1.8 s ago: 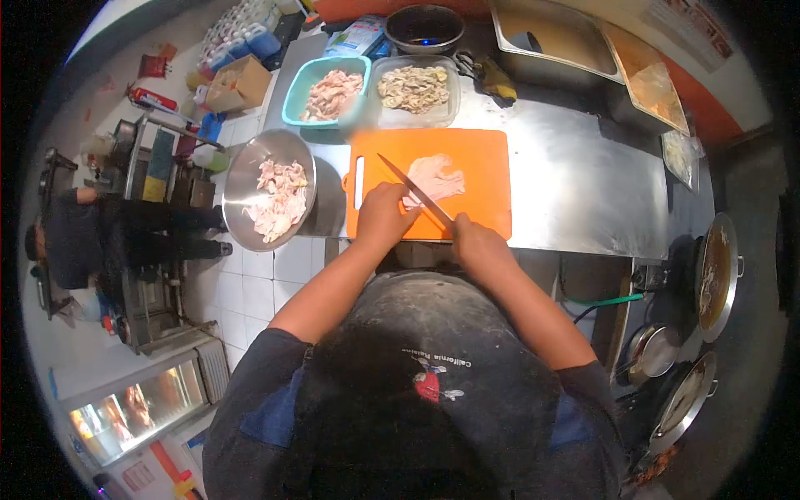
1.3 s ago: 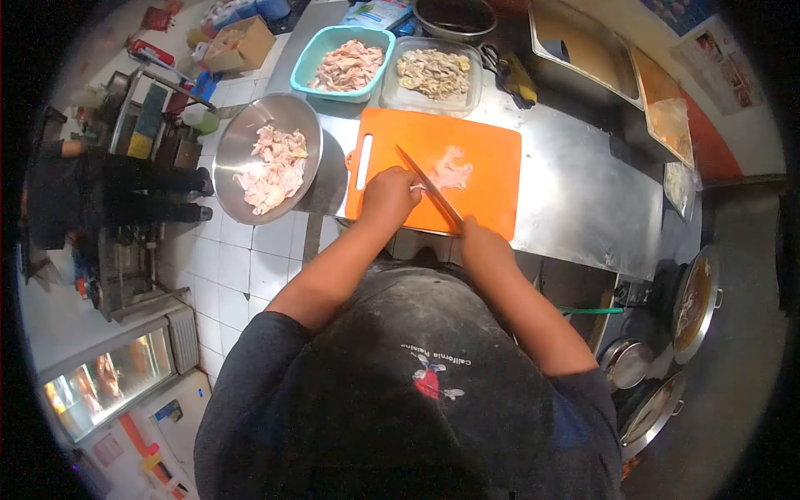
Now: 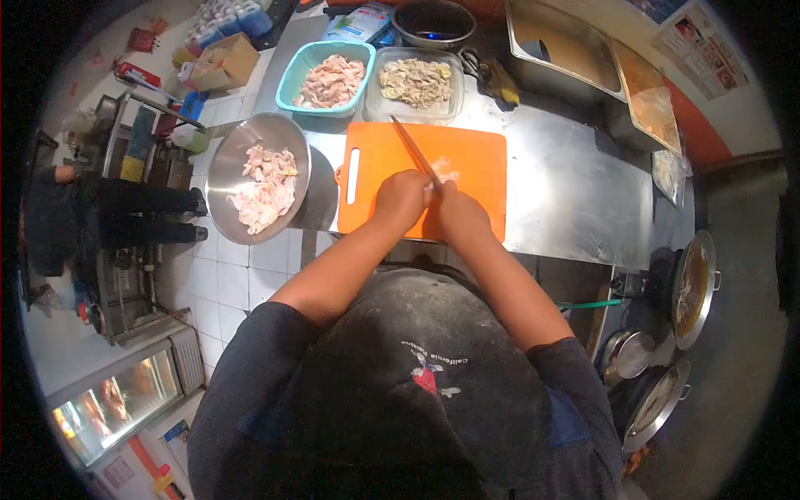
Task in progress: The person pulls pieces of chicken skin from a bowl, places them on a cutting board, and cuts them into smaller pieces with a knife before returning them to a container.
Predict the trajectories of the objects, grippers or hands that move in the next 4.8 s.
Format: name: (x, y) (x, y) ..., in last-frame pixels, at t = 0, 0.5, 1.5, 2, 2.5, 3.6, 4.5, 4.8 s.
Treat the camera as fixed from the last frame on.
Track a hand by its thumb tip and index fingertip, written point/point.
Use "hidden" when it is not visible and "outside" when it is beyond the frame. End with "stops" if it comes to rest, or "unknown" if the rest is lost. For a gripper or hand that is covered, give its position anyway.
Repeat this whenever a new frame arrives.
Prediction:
large kitchen knife: (426, 167) (496, 268) (508, 255) (480, 181) (463, 177) stops
broad pink chicken skin piece: (439, 176) (455, 188) (345, 71) hidden hidden hidden hidden hidden
small pale chicken skin piece: hidden hidden hidden hidden (250, 151) (239, 172) (245, 183) (255, 182)
left hand: (427, 192)/(427, 187) (378, 126)/(376, 121) (342, 78)/(336, 55) (279, 177)/(280, 160) (244, 156)/(247, 152) (230, 173)/(234, 173) (245, 181)/(244, 179) (253, 189)/(250, 175)
right hand: (447, 201)/(451, 201) (522, 309)/(527, 302) (517, 306)/(526, 297) (484, 223)/(495, 219) (387, 195)/(397, 168) (236, 181)/(240, 176) (240, 193)/(244, 179) (259, 183)/(264, 180)

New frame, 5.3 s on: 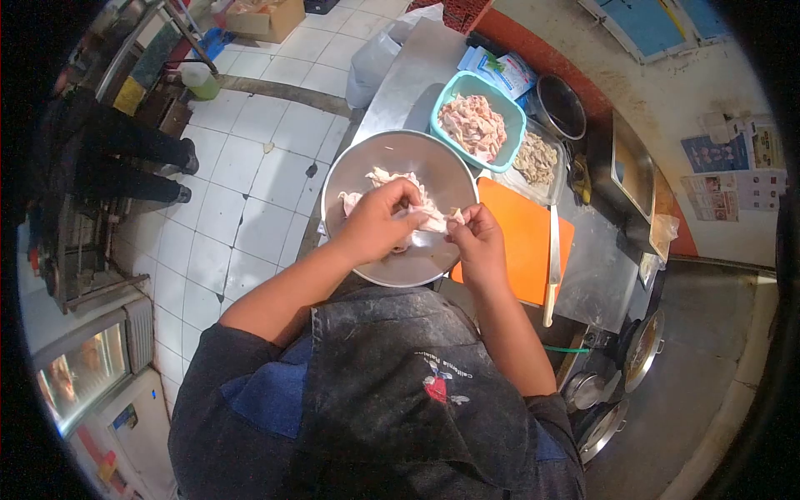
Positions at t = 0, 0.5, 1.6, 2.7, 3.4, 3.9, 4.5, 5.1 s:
large kitchen knife: (554, 262) (554, 262) (554, 262) (554, 262) (554, 262) (570, 273) (546, 260) (556, 329)
small pale chicken skin piece: (436, 221) (413, 221) (397, 247) (442, 243) (528, 275) (540, 263) (541, 261) (549, 272)
left hand: (422, 220)/(416, 208) (419, 233)/(422, 212) (392, 241)/(394, 238) (436, 260)/(428, 250) (518, 273)/(521, 271) (529, 279)/(531, 261) (530, 269)/(529, 264) (551, 271)/(547, 262)
right hand: (449, 220)/(456, 214) (422, 237)/(428, 229) (442, 235)/(445, 222) (462, 243)/(460, 241) (541, 266)/(542, 263) (561, 307)/(566, 301) (546, 292)/(543, 292) (554, 368)/(559, 363)

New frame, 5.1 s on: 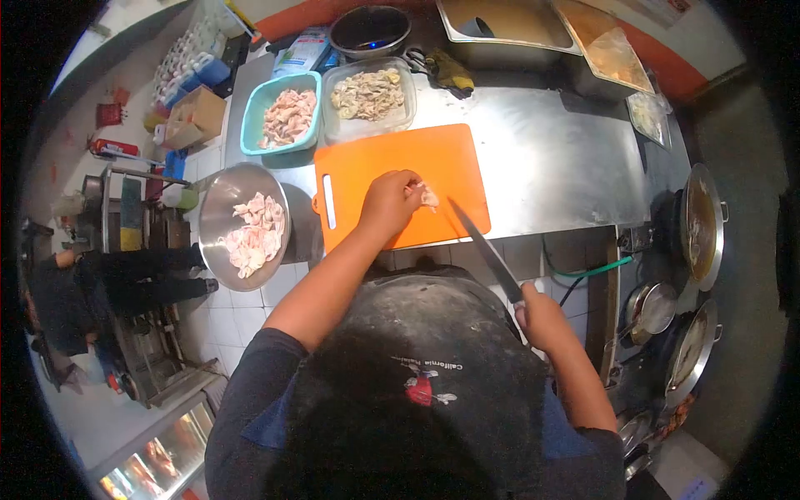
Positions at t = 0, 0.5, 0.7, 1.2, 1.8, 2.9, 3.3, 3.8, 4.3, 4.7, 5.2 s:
large kitchen knife: (492, 259) (506, 251) (495, 243) (479, 224) (447, 184) (420, 167) (420, 167) (461, 191) (444, 204) (408, 183) (495, 263)
small pale chicken skin piece: (426, 195) (330, 122) hidden hidden hidden hidden hidden hidden hidden hidden hidden
pale chicken skin piece: hidden hidden hidden hidden (240, 190) (405, 194) (409, 198) (413, 185) (414, 186) (418, 179) (423, 190)
left hand: (423, 194)/(418, 185) (329, 129)/(330, 119) (276, 128)/(272, 106) (275, 221)/(274, 209) (231, 196)/(227, 181) (391, 186)/(390, 195) (388, 187)/(393, 178) (403, 192)/(413, 165) (408, 211)/(394, 190) (410, 197)/(406, 193) (409, 198)/(405, 187)
right hand: (518, 313)/(526, 303) (521, 302)/(531, 294) (515, 294)/(525, 287) (510, 274)/(518, 265) (481, 218)/(484, 209) (426, 193)/(428, 190) (433, 190)/(437, 191) (489, 231)/(488, 213) (471, 243)/(477, 240) (437, 213)/(442, 214) (522, 306)/(526, 300)

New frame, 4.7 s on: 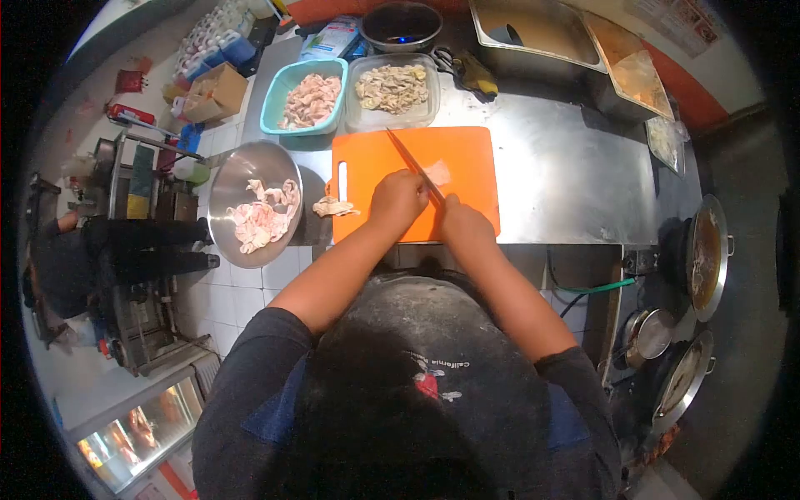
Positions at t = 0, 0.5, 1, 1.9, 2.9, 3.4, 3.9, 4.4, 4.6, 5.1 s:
large kitchen knife: (425, 177) (502, 267) (520, 267) (495, 179) (550, 187) (550, 187) (550, 187) (550, 187) (550, 187) (506, 171)
long pale chicken skin piece: (334, 207) (334, 207) (334, 207) (355, 200) (434, 203) (441, 199) (426, 205) (435, 163) (436, 188) (441, 186)
left hand: (424, 193)/(420, 188) (423, 194)/(420, 183) (425, 177)/(423, 169) (348, 194)/(346, 188) (439, 217)/(434, 201) (428, 189)/(429, 190) (420, 214)/(415, 208) (400, 176)/(400, 172) (395, 216)/(393, 216) (419, 211)/(414, 199)
right hand: (449, 211)/(454, 213) (523, 313)/(528, 308) (526, 309)/(534, 306) (502, 215)/(510, 212) (440, 209)/(448, 201) (467, 200)/(472, 202) (423, 224)/(424, 203) (457, 176)/(457, 176) (469, 202)/(468, 202) (513, 218)/(518, 207)

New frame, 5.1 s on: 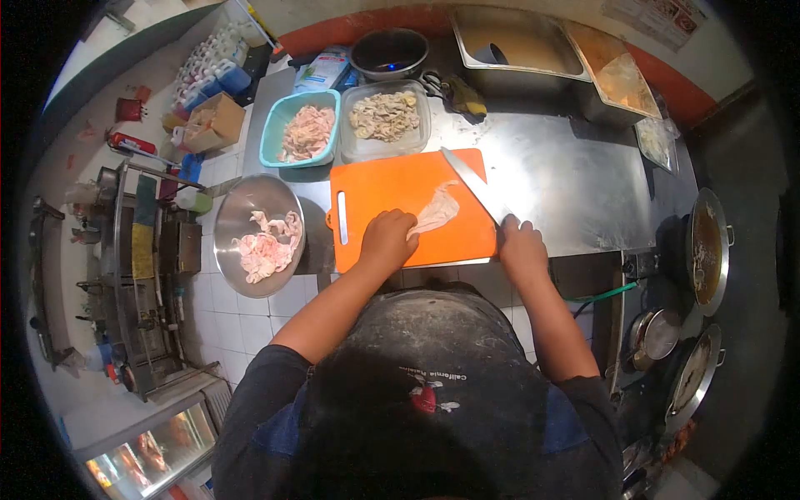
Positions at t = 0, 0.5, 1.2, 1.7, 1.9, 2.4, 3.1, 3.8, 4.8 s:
large kitchen knife: (488, 199) (458, 225) (458, 271) (409, 211) (454, 243) (466, 254) (499, 261) (449, 211) (441, 225)
long pale chicken skin piece: (436, 210) (439, 208) (436, 207) (441, 200) (441, 206) (417, 223) (296, 130) hidden hidden
left hand: (417, 236)/(412, 225) (418, 231)/(413, 226) (411, 229)/(406, 224) (435, 219)/(431, 213) (432, 220)/(430, 215) (416, 246)/(413, 222) (296, 135)/(295, 119) (273, 224)/(273, 217) (390, 215)/(395, 219)
right hand: (509, 236)/(513, 225) (479, 271)/(485, 260) (508, 315)/(513, 305) (472, 245)/(478, 239) (505, 284)/(511, 276) (503, 296)/(509, 288) (516, 298)/(524, 292) (491, 244)/(499, 239) (417, 225)/(416, 214)

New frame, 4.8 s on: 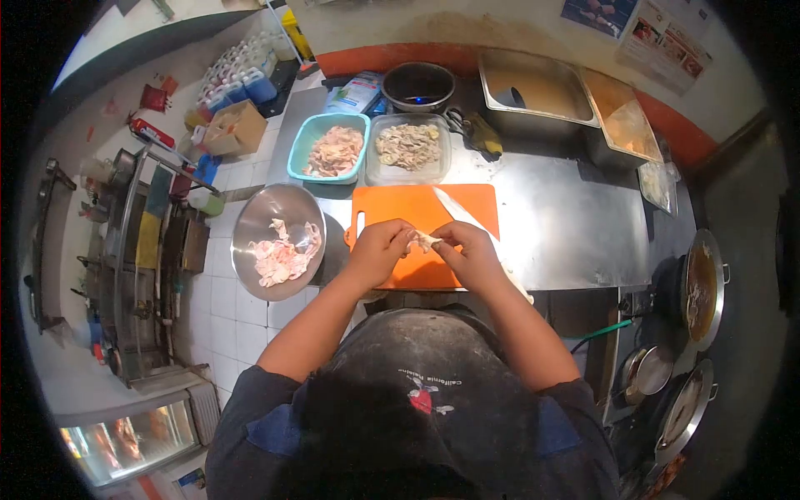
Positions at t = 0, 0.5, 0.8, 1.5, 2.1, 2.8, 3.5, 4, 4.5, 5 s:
large kitchen knife: (465, 217) (465, 217) (465, 217) (465, 217) (465, 217) (466, 233) (418, 238) (488, 286) (493, 290) (460, 236)
yellowish chicken skin piece: (422, 240) (436, 249) (429, 254) (428, 244) (434, 253) (436, 242) (437, 237) (448, 240) (326, 150) hidden
left hand: (411, 235)/(415, 240) (433, 255)/(431, 244) (427, 250)/(429, 241) (414, 230)/(421, 221) (411, 259)/(415, 252) (428, 255)/(423, 240) (422, 244)/(420, 245) (442, 245)/(440, 239) (330, 158)/(322, 144) (309, 246)/(304, 230)
right hand: (435, 247)/(435, 237) (443, 246)/(448, 252) (438, 256)/(443, 250) (456, 253)/(456, 242) (455, 256)/(455, 253) (505, 273)/(509, 266) (473, 279)/(477, 277) (522, 327)/(531, 325) (518, 326)/(526, 325) (507, 279)/(507, 259)

